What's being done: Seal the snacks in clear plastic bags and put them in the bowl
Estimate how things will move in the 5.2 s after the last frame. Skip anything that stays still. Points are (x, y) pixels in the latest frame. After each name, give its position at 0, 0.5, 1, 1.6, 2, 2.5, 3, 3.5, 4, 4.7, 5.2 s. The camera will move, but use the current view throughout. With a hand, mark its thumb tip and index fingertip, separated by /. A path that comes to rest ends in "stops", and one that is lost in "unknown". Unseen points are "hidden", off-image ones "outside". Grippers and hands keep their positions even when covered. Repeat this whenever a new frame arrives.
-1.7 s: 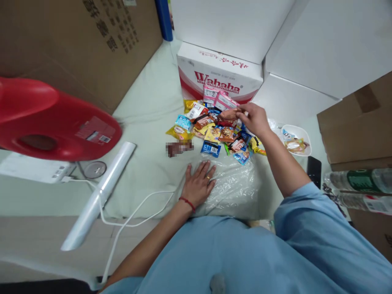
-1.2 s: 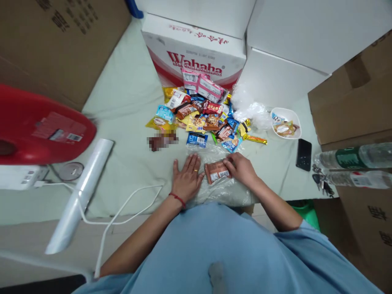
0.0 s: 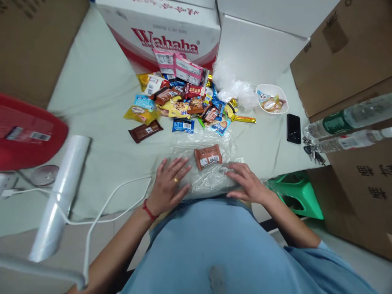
clear plastic wrap sheet: (207, 170) (205, 158) (198, 154) (203, 151) (204, 150) (203, 160) (216, 156) (215, 156) (197, 153) (273, 108) (269, 99)
reddish-brown snack packet: (208, 157) (208, 157) (205, 158) (209, 157) (208, 156) (207, 159) (208, 157) (208, 155) (198, 153) (273, 108) (269, 99)
left hand: (190, 185)/(194, 166) (181, 164)/(184, 166) (177, 152)/(176, 148) (201, 165)/(210, 156) (201, 168)/(210, 158) (180, 168)/(189, 163) (203, 161)/(205, 158) (210, 168)/(216, 156) (204, 177)/(209, 164) (183, 183)/(190, 178) (184, 182)/(189, 176)
right hand: (227, 193)/(222, 174) (232, 161)/(225, 162) (217, 152)/(208, 151) (208, 139)/(202, 132) (207, 137)/(206, 137) (213, 171)/(204, 169) (210, 167)/(204, 169) (232, 157)/(231, 153) (200, 153)/(200, 153) (282, 110)/(283, 102) (271, 94)/(274, 99)

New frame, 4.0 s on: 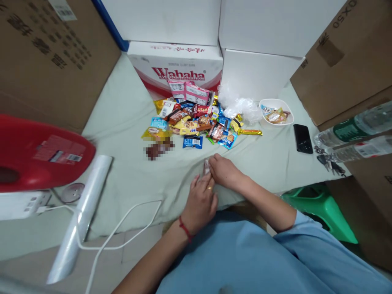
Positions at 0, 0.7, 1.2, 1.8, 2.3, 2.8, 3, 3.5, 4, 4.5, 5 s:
clear plastic wrap sheet: (206, 167) (276, 120) (272, 111) (274, 109) stops
reddish-brown snack packet: (206, 167) (276, 120) (272, 112) (274, 109) stops
clear plastic wrap sheet: hidden hidden (251, 118) (248, 120) (218, 169) (219, 173) (218, 174) (218, 168) (213, 165) (215, 168) (203, 166)
left hand: (214, 192)/(218, 178) (193, 199)/(200, 193) (194, 197)/(199, 191) (192, 198)/(197, 193) (218, 167)/(213, 171) (202, 176)/(200, 181) (191, 175)/(192, 173) (210, 174)/(212, 176) (187, 165)/(191, 165) (183, 163)/(184, 164) (171, 163)/(172, 161)
right hand: (209, 168)/(209, 167) (287, 121)/(286, 114) (274, 106)/(278, 110) (250, 122)/(249, 124) (227, 163)/(225, 166) (233, 160)/(235, 165) (232, 160)/(235, 165) (224, 169)/(227, 163) (243, 161)/(239, 159) (255, 160)/(252, 155) (239, 163)/(234, 162)

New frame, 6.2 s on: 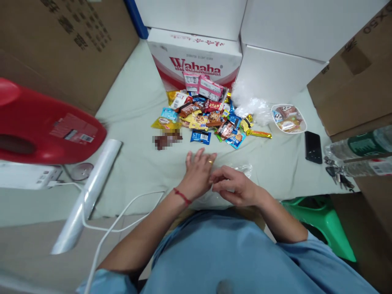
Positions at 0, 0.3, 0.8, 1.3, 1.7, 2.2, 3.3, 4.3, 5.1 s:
clear plastic wrap sheet: (225, 178) (223, 177) (218, 169) (210, 167) (216, 176) (224, 174) (219, 177) (219, 183) (219, 183)
left hand: (211, 174)/(216, 160) (207, 161)/(205, 166) (198, 164)/(195, 171) (201, 179)/(187, 155) (187, 151)/(186, 161) (201, 170)/(205, 162) (205, 177)/(204, 160) (205, 177)/(202, 156) (205, 180)/(201, 158)
right hand: (220, 191)/(214, 196) (251, 203)/(241, 205) (234, 160)/(236, 152) (223, 159)/(224, 162) (239, 161)/(241, 166) (243, 162)/(244, 166) (192, 128)/(195, 123) (233, 148)/(235, 154) (230, 169)/(226, 162)

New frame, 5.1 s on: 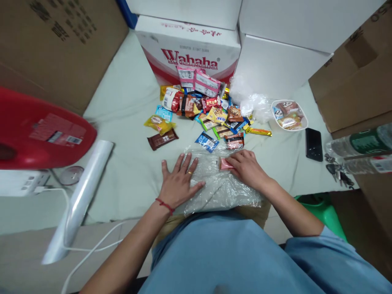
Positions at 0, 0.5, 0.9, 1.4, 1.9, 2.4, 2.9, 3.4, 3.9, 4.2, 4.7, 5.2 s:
small pink snack packet: (227, 163) (218, 168) (216, 171) stops
bunch of crumpled clear plastic: (251, 101) (251, 101) (251, 101) (251, 101) (251, 101) (251, 101) (256, 102) (261, 106) (260, 102) stops
yellow cake packet: (159, 124) (159, 124) (159, 124) (161, 125) (154, 133) stops
orange-brown snack packet: (189, 105) (189, 105) (189, 105) (189, 105) (189, 105) (176, 118) (172, 135) stops
right hand: (228, 169)/(224, 161) (220, 174)/(214, 165) (165, 136)/(165, 125) (183, 128)/(173, 115) (223, 131)/(219, 131) (181, 123)/(178, 112) (250, 88)/(252, 90) (263, 92)/(262, 90) (192, 96)/(191, 91) (186, 135)/(180, 120) (202, 139)/(197, 130) (245, 145)/(239, 146)

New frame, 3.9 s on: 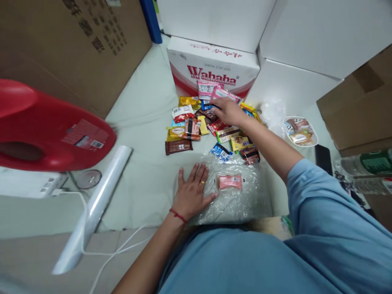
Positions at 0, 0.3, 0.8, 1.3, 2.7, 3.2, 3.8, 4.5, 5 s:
small red snack packet: (216, 127) (216, 127) (216, 127) (216, 127) (216, 127) (228, 147) (226, 185) (226, 186) (227, 183)
left hand: (215, 192)/(209, 169) (215, 192)/(209, 169) (214, 191)/(211, 168) (214, 190)/(211, 168) (214, 191)/(213, 171) (216, 194)/(213, 170) (208, 188)/(210, 172) (197, 210)/(213, 193) (197, 223)/(213, 202)
right hand: (211, 108)/(209, 103) (202, 145)/(197, 129) (217, 149)/(212, 140) (257, 157)/(250, 158) (214, 125)/(220, 125) (232, 151)/(222, 140) (231, 188)/(221, 181) (228, 193)/(223, 179) (230, 190)/(225, 176)

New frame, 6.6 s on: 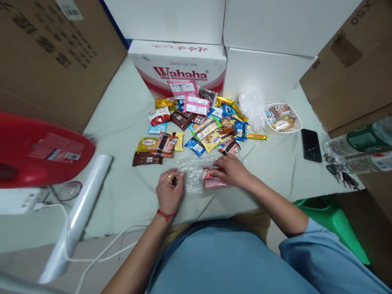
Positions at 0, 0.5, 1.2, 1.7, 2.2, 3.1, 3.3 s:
clear plastic wrap sheet: (205, 175) (207, 176) (212, 172) (214, 171) (213, 176) (221, 179) (222, 179)
small pink snack packet: (216, 184) (211, 187) (215, 183) (206, 179) (208, 182) (215, 181) (216, 180)
small red snack packet: (212, 174) (210, 182) (213, 179) (207, 177) (208, 179) (214, 178) (215, 177)
left hand: (182, 173)/(182, 176) (186, 191)/(188, 185) (209, 187)/(215, 181) (202, 188)/(208, 185) unknown
right hand: (209, 173)/(213, 169) (209, 177)/(210, 179) (212, 161)/(209, 153) (210, 188)/(204, 184) (211, 192)/(201, 186) (230, 184)/(222, 176) (237, 179)/(237, 171)

